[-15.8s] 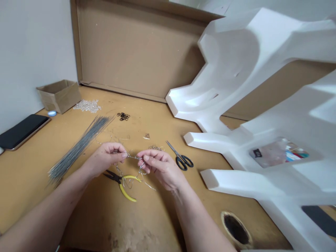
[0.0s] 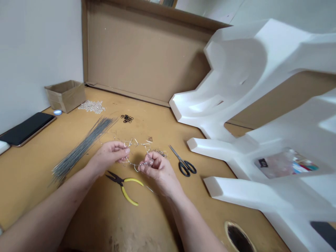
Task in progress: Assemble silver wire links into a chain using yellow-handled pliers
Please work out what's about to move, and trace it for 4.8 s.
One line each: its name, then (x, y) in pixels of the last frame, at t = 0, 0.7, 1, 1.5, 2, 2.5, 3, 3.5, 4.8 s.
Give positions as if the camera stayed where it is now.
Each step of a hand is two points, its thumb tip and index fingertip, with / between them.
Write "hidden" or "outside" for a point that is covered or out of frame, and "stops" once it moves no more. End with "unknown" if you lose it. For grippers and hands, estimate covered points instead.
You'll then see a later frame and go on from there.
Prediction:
silver wire link chain: (136, 155) (130, 161) (128, 164) (127, 170) stops
left hand: (133, 151)/(128, 150) (132, 149)/(128, 154) (130, 149)/(125, 149) (132, 154)/(127, 151) (131, 154)/(127, 152) (133, 158)/(129, 152) (131, 159)/(127, 153) (134, 155)/(129, 158) (133, 154)/(128, 157)
right hand: (139, 167)/(147, 161) (134, 174)/(141, 166) (132, 177)/(137, 170) (137, 158)/(137, 166) (138, 158)/(138, 167) (138, 159)/(137, 166) (136, 159)/(137, 167) (137, 157)/(138, 163) (143, 158)/(141, 163)

